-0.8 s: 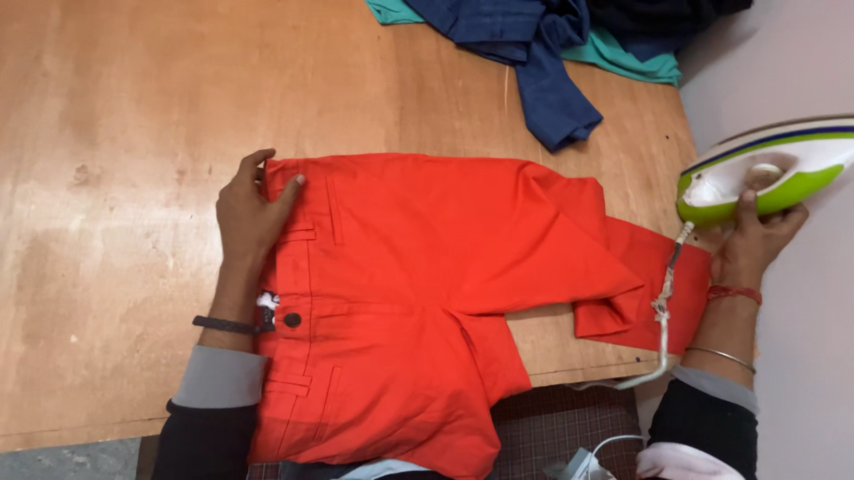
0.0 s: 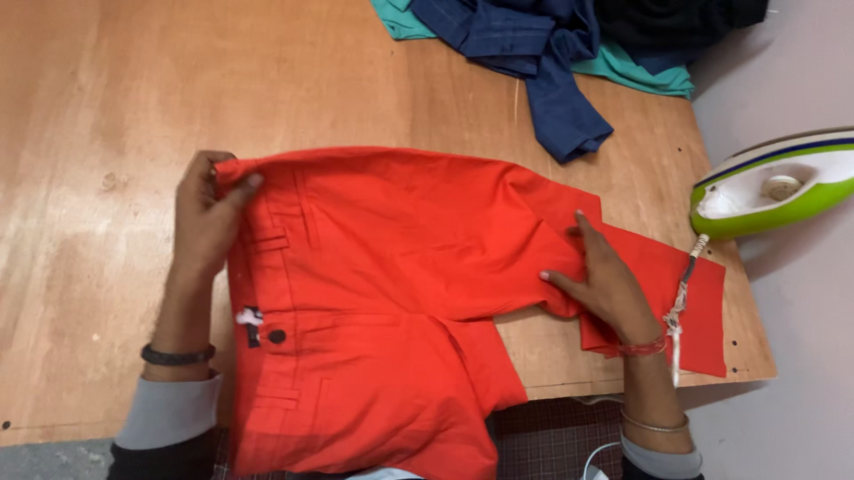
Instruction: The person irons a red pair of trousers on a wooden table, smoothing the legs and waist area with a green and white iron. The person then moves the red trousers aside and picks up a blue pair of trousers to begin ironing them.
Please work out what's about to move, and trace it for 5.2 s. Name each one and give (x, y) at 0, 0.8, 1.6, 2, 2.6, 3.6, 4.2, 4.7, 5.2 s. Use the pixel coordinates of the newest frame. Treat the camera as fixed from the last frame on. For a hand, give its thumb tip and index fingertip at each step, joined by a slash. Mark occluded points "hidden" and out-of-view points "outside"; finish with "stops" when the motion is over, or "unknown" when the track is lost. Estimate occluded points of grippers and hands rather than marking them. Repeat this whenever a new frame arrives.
red trousers: (414, 287) (377, 275) (279, 293) (144, 102) (113, 144) (143, 128) (130, 148) stops
blue trousers: (534, 51) (534, 51) (534, 51) (534, 51) (534, 51) (534, 51) (534, 51) (589, 76) (509, 154)
left hand: (257, 180)/(242, 164) (216, 81)/(185, 64) (191, 229)/(146, 197) (190, 188)/(124, 124) (139, 287)/(114, 262) (200, 70)/(132, 16) (506, 54)/(512, 10) (583, 35)/(583, 25) (391, 99)/(377, 80)
right hand: (542, 278)/(578, 213) (463, 327)/(467, 293) (397, 266)/(398, 249) (369, 267)/(366, 203) (290, 375)/(262, 337) (451, 227)/(442, 216) (463, 217)/(458, 210) (498, 176)/(491, 164) (534, 256)/(546, 242)

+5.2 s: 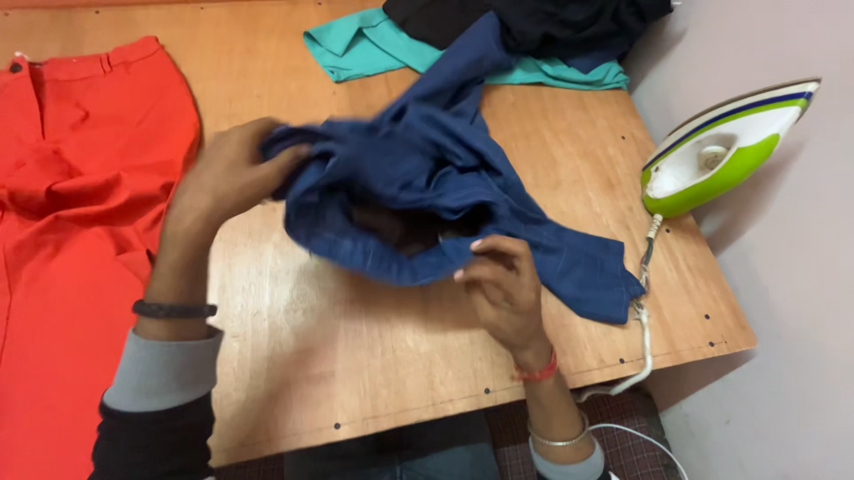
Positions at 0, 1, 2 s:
blue trousers: (427, 180) (371, 250) (362, 328)
left hand: (298, 145)/(287, 129) (233, 348)/(236, 340) (202, 365)/(174, 304)
right hand: (468, 277)/(471, 263) (754, 208)/(737, 210) (525, 288)/(527, 275)

